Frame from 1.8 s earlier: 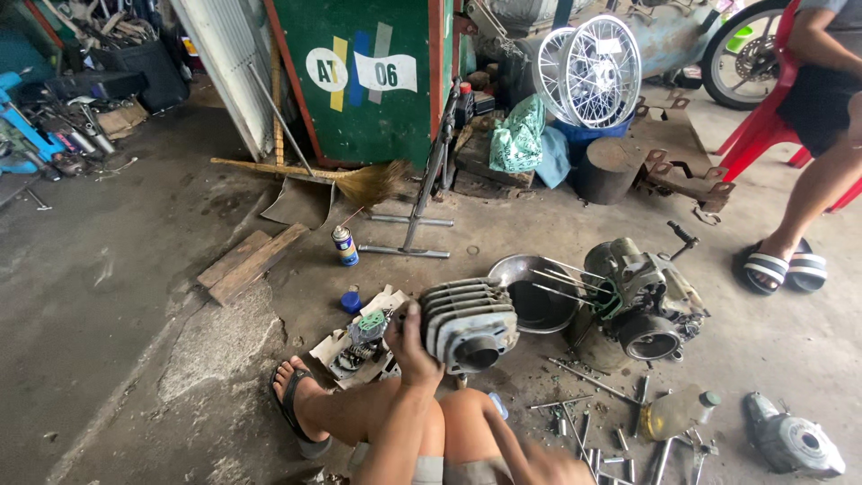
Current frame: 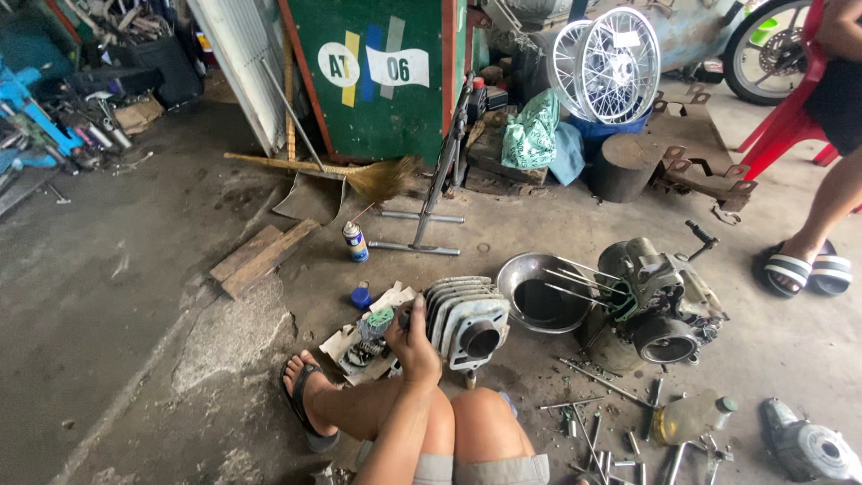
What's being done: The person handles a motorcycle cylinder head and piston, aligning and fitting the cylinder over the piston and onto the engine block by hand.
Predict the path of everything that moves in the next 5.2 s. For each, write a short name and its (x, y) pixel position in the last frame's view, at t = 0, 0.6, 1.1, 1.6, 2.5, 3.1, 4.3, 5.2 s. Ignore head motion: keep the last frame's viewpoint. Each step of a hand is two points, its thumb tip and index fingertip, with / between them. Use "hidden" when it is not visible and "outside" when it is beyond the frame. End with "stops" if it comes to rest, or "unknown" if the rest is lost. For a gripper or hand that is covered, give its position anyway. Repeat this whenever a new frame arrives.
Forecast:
finned metal engine cylinder: (466, 323) (464, 354) (456, 411) (469, 413) (465, 411) (472, 411) (470, 411) (462, 394)
silver piston: hidden hidden (521, 461) (514, 445) (514, 438) (516, 438) (515, 433) (505, 409)
left hand: (419, 298)/(429, 315) (422, 311)/(426, 336) (433, 352)/(430, 388) (465, 356)/(451, 388) (456, 364)/(456, 358) (459, 364)/(461, 360) (459, 364)/(457, 361) (449, 336)/(445, 358)

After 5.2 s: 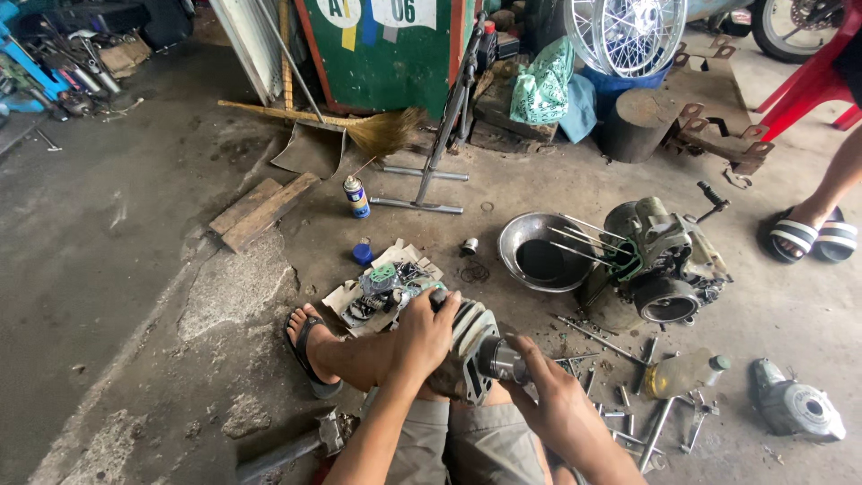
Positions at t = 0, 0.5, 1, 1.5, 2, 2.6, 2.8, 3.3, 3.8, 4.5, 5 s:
finned metal engine cylinder: (466, 348) (466, 343) (466, 345) (467, 351) (481, 380) (483, 383) (481, 383) (481, 380) (479, 379) (478, 371) (473, 370)
silver piston: (508, 362) (508, 355) (509, 359) (509, 367) (525, 406) (527, 411) (528, 410) (527, 408) (520, 408) (518, 393) (513, 387)
left hand: (455, 292)/(449, 313) (463, 286)/(460, 301) (464, 288)/(458, 299) (459, 294)/(452, 304) (467, 343)/(464, 327) (470, 354)/(464, 332) (468, 355)/(463, 331) (468, 352)/(463, 330) (466, 350)/(460, 329) (466, 334)/(459, 320) (460, 331)/(455, 319)
right hand: (505, 390)/(511, 333) (508, 382)/(515, 328) (511, 384)/(518, 333) (508, 391)/(515, 343) (513, 428)/(538, 378) (505, 430)/(524, 384) (512, 407)/(526, 389) (507, 407)/(525, 385) (504, 407)/(517, 386) (504, 389)/(517, 364) (503, 380)/(509, 361)

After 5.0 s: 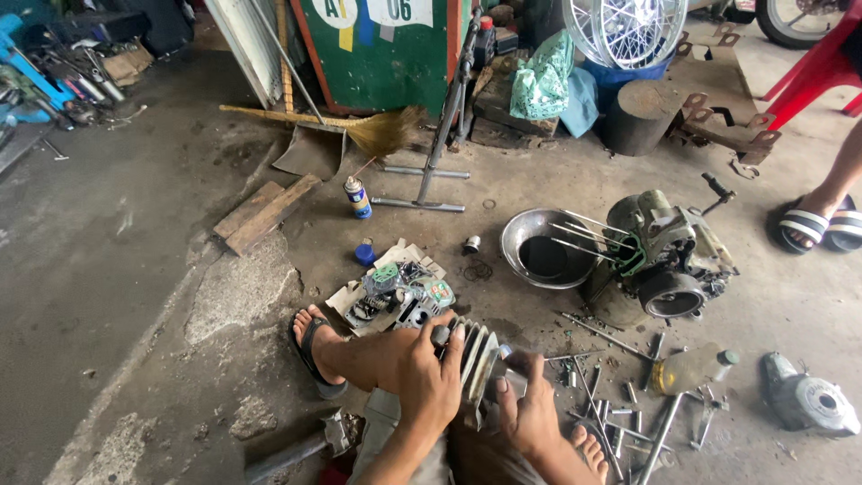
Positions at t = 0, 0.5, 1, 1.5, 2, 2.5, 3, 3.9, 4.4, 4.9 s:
finned metal engine cylinder: (471, 369) (471, 370) (467, 370) (470, 365) (471, 313) (461, 335) (469, 331) (480, 341) (485, 342) (496, 359)
silver piston: (513, 385) (513, 387) (510, 384) (522, 376) (514, 296) (508, 325) (518, 325) (526, 340) (535, 354) (536, 373)
left hand: (458, 330)/(453, 318) (453, 334)/(449, 317) (449, 333)/(444, 318) (468, 397)/(456, 306) (438, 304)/(472, 274) (427, 313)/(457, 287) (450, 329)/(454, 306) (465, 347)/(468, 291) (473, 359)/(472, 279) (481, 386)/(499, 293)
right hand: (503, 379)/(509, 360) (498, 379)/(506, 356) (505, 374)/(504, 360) (519, 365)/(511, 358) (574, 302)/(536, 287) (547, 380)/(553, 375) (520, 307)/(521, 313) (529, 329)/(515, 321) (545, 388)/(539, 364) (521, 404)/(537, 429)

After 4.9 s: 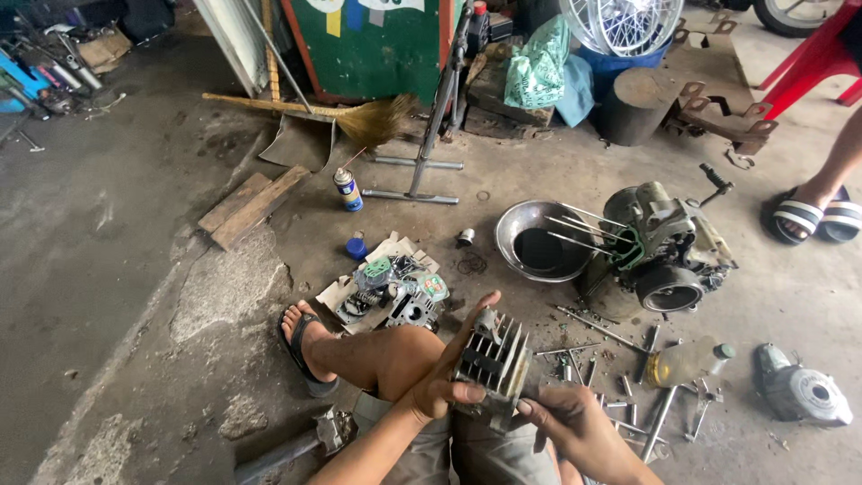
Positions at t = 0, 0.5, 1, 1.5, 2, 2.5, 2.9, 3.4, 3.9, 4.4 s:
finned metal engine cylinder: (493, 365) (500, 377) (495, 349) (506, 375) (500, 407) (475, 409) (482, 407) (464, 381) (478, 397) (479, 386)
silver piston: (535, 377) (537, 399) (510, 392) (485, 385) (508, 387) (529, 388) (537, 391) (519, 393) (535, 418) (533, 410)
left hand: (477, 395)/(494, 293) (484, 412)/(507, 302) (518, 392)/(457, 280) (492, 388)/(502, 310) (489, 387)/(489, 349) (473, 369)/(464, 362) (480, 368)/(475, 357) (455, 436)/(452, 343) (466, 440)/(464, 333) (465, 399)/(474, 328)
right hand: (519, 408)/(535, 433) (519, 424)/(503, 428) (581, 340)/(525, 333) (531, 346)/(501, 350) (526, 372)/(506, 348) (508, 385)/(524, 359) (514, 385)/(527, 361) (514, 411)/(536, 381) (509, 443)/(522, 399) (517, 433)/(540, 414)

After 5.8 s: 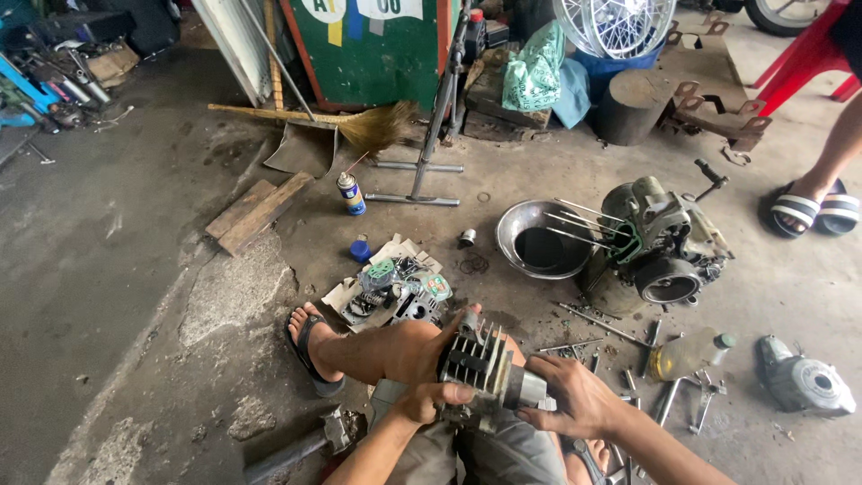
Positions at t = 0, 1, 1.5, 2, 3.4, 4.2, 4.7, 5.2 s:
finned metal engine cylinder: (477, 370) (476, 373) (475, 373) (461, 369) (445, 378) (496, 268) (588, 227) (623, 198)
silver piston: (535, 391) (533, 392) (532, 394) (518, 384) (494, 413) (552, 253) (653, 220) (684, 212)
left hand: (463, 393)/(471, 308) (459, 401)/(470, 309) (463, 401)/(469, 312) (464, 412)/(467, 331) (438, 412)/(447, 310) (513, 286)/(459, 203) (631, 266)/(557, 153) (634, 262)/(587, 126)
right hand: (522, 413)/(530, 393) (516, 413)/(525, 389) (517, 415)/(530, 394) (505, 417)/(519, 372) (478, 448)/(501, 384) (552, 294)/(536, 253) (605, 242)/(572, 237) (653, 232)/(605, 212)

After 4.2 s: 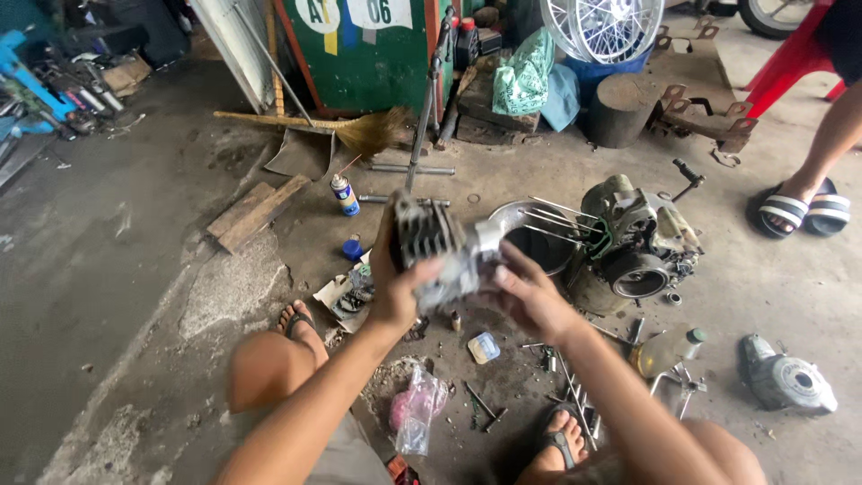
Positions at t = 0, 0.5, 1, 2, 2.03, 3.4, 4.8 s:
finned metal engine cylinder: (436, 252) (517, 212) (552, 186) (488, 193) (488, 191) (519, 193) (521, 199)
silver piston: (488, 237) (577, 206) (608, 198) (525, 198) (524, 197) (548, 206) (550, 211)
left hand: (445, 266)/(404, 192) (548, 246)/(481, 144) (560, 245)/(520, 121) (485, 218)/(486, 175) (485, 214)/(485, 171) (516, 215)/(511, 167) (517, 221)/(511, 179)
right hand: (482, 273)/(483, 241) (536, 227)/(514, 225) (574, 216)/(544, 201) (492, 212)/(494, 208) (491, 209)/(493, 206) (514, 215)/(519, 218) (527, 215)/(524, 216)

